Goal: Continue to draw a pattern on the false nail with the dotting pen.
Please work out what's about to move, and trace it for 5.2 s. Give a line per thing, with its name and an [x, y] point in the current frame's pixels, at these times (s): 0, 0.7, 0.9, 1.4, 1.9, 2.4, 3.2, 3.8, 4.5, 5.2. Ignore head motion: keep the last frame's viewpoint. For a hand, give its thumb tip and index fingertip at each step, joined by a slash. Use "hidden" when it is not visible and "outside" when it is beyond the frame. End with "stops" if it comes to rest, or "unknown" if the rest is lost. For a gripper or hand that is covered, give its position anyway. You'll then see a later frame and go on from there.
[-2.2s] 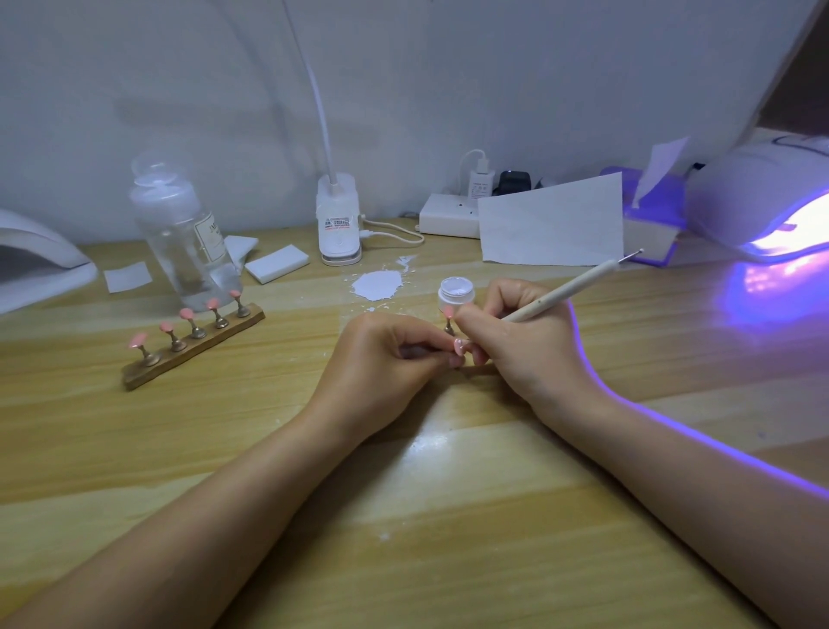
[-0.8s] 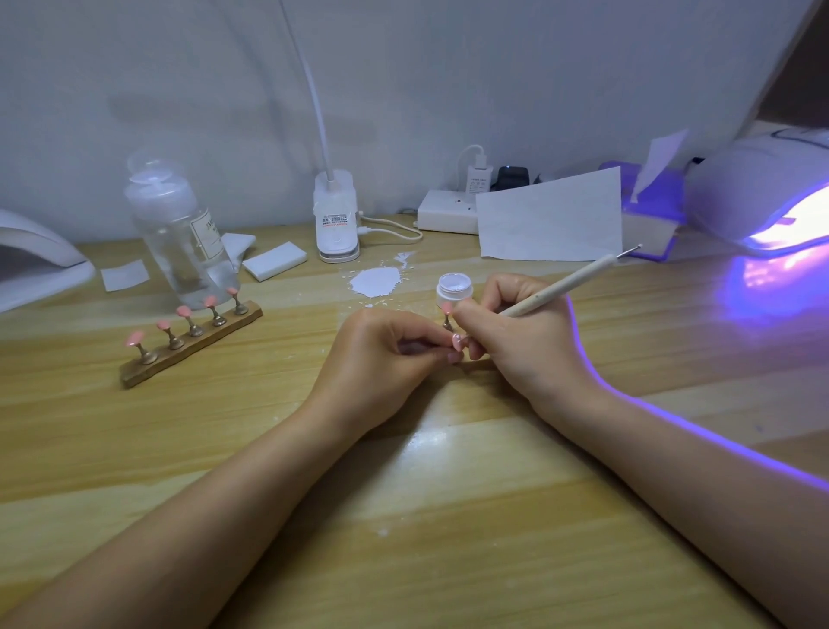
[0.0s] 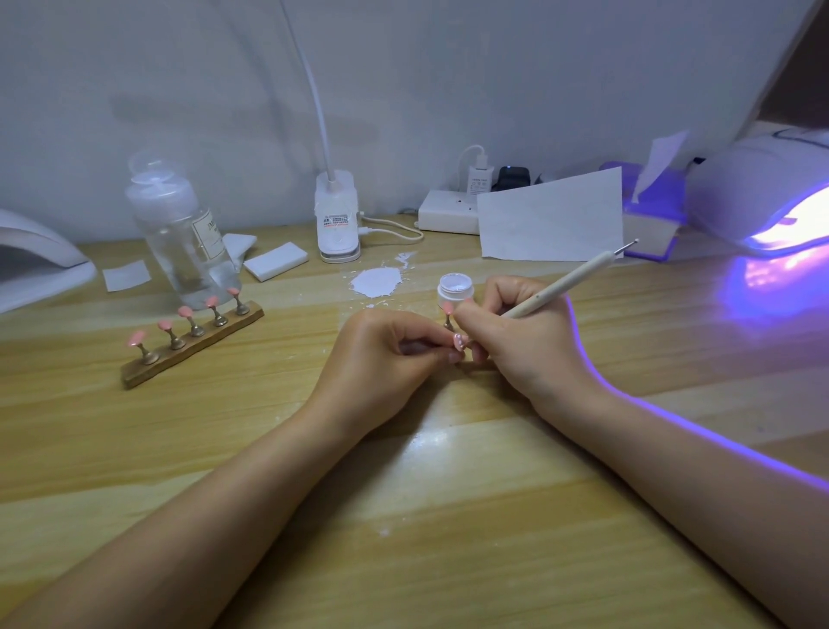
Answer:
white dotting pen: [556, 288] [554, 288] [555, 289] [590, 297] [569, 302] [566, 302] [565, 302] [565, 301] [565, 301] [605, 301]
pink false nail on metal stand: [459, 341] [460, 341] [460, 340] [462, 336] [459, 338] [462, 342] [461, 341] [462, 342] [462, 342] [444, 311]
left hand: [453, 355]/[464, 336] [455, 356]/[466, 334] [457, 356]/[469, 333] [453, 345]/[477, 335] [444, 353]/[476, 353] [439, 352]/[461, 360] [443, 349]/[468, 358] [445, 349]/[466, 358] [440, 351]/[461, 359] [450, 324]/[459, 306]
right hand: [449, 307]/[488, 333] [448, 308]/[487, 334] [452, 307]/[489, 332] [473, 264]/[500, 281] [460, 309]/[501, 315] [459, 311]/[498, 316] [455, 310]/[498, 316] [457, 311]/[498, 317] [457, 308]/[500, 318] [503, 242]/[534, 292]

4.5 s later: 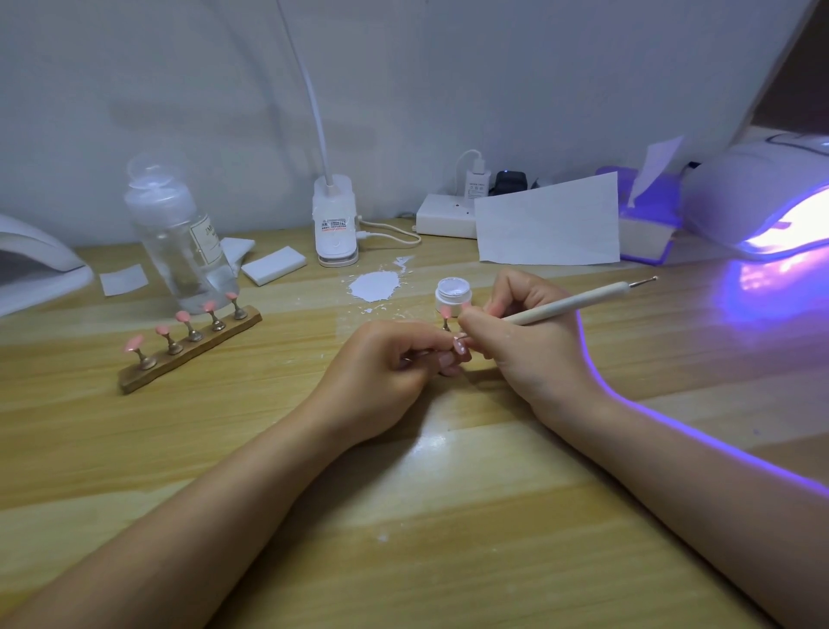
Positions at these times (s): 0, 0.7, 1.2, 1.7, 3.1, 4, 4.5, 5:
white dotting pen: [562, 306] [601, 306] [597, 305] [594, 306] [515, 269] [592, 236] [486, 231] [488, 230]
pink false nail on metal stand: [460, 346] [443, 315] [423, 314] [419, 311] [397, 319] stops
pink false nail on metal stand: hidden hidden hidden hidden [427, 326] [458, 346] [462, 356] [461, 355]
left hand: [438, 355]/[458, 363] [448, 329]/[456, 311] [438, 322]/[435, 320] [450, 328]/[437, 316] [423, 332]/[428, 339] [459, 359]/[471, 347] [465, 366]/[471, 352] [462, 367]/[471, 354]
right hand: [455, 313]/[497, 323] [500, 247]/[532, 297] [493, 251]/[524, 297] [490, 253]/[527, 298] [533, 268]/[517, 226] [529, 181]/[527, 212] [435, 242]/[469, 256] [436, 236]/[470, 252]

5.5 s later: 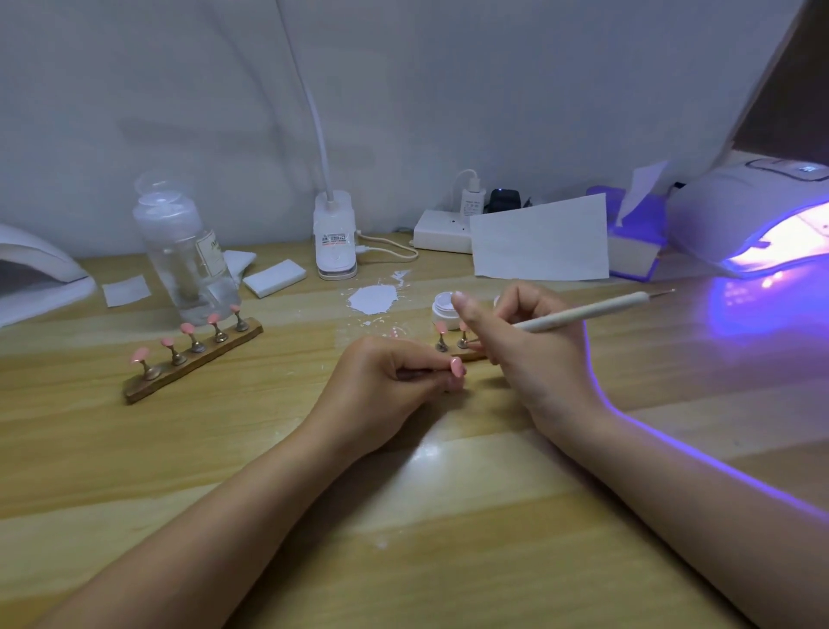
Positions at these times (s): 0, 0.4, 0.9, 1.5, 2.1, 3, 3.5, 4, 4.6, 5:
white dotting pen: [574, 315] [556, 317] stops
right hand: [450, 299]/[500, 336] [457, 331]/[492, 345] [451, 328]/[492, 347] [455, 331]/[493, 346] [455, 330]/[496, 349] stops

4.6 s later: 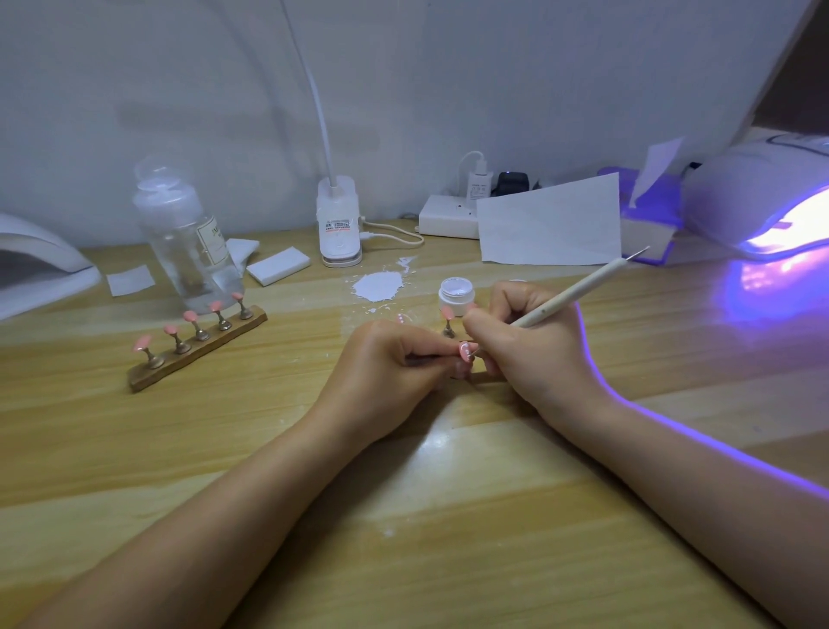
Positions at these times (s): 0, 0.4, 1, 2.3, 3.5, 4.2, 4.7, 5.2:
white dotting pen: [565, 297] [564, 297] [564, 297] [564, 297] [567, 297] [566, 296] [567, 297] [602, 298]
pink false nail on metal stand: [466, 351] [466, 352] [466, 351] [466, 351] [467, 351] [467, 351] [467, 350] [467, 330]
left hand: [468, 363]/[483, 346] [467, 364]/[477, 348] [466, 363]/[477, 348] [467, 363]/[481, 348] [462, 364]/[477, 352] [463, 363]/[478, 351] [464, 363]/[477, 349] [464, 332]/[477, 315]
right hand: [461, 311]/[505, 339] [460, 311]/[506, 337] [460, 311]/[503, 338] [459, 313]/[502, 338] [465, 320]/[498, 331] [461, 317]/[500, 334] [465, 317]/[500, 334] [511, 247]/[534, 304]

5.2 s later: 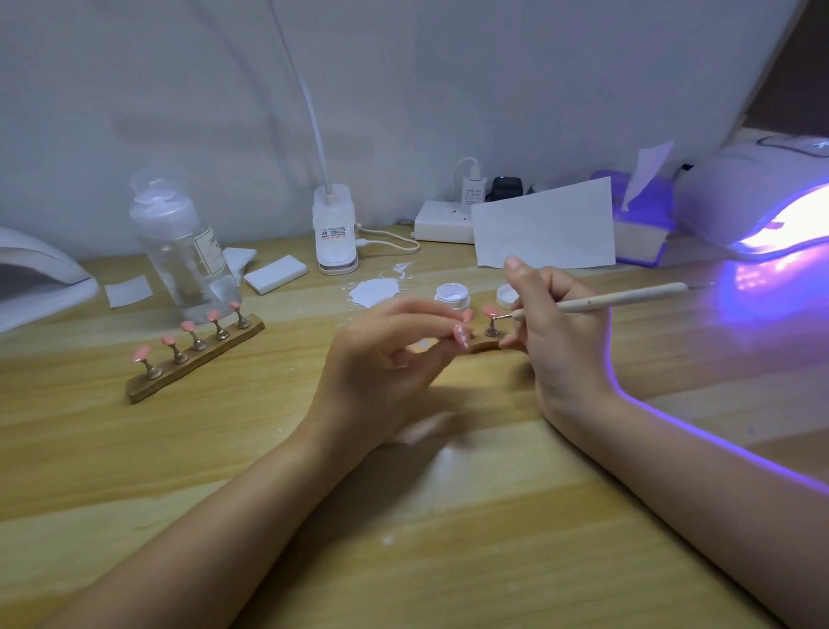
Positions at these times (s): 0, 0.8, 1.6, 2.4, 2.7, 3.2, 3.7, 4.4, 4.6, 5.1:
white dotting pen: [593, 302] [595, 303] [597, 303] [597, 303] [607, 305] [589, 259] [479, 234] [478, 235] [543, 221] [581, 304]
pink false nail on metal stand: [461, 336] [420, 324] [403, 326] stops
pink false nail on metal stand: [442, 320] [442, 320] [427, 322] [434, 329] [485, 363] [472, 353] stops
wooden nail stand base: [474, 346] [474, 346] [431, 348] [480, 340] [480, 340] [480, 340] [480, 340] [480, 340] [480, 340] hidden
left hand: [458, 337]/[471, 321] [430, 329]/[432, 296] [418, 348]/[427, 313] [430, 330]/[427, 335] [475, 363]/[487, 368] [465, 360]/[481, 359] [472, 358]/[484, 353] [469, 357]/[485, 355] [469, 360]/[483, 355] [462, 361]/[482, 360]
right hand: [504, 253]/[527, 309] [489, 267]/[521, 311] [493, 266]/[519, 308] [496, 266]/[518, 310] [502, 252]/[528, 298] [502, 215]/[502, 266] [447, 254]/[466, 263] [447, 261]/[467, 267] [477, 195]/[487, 236] [462, 303]/[517, 329]

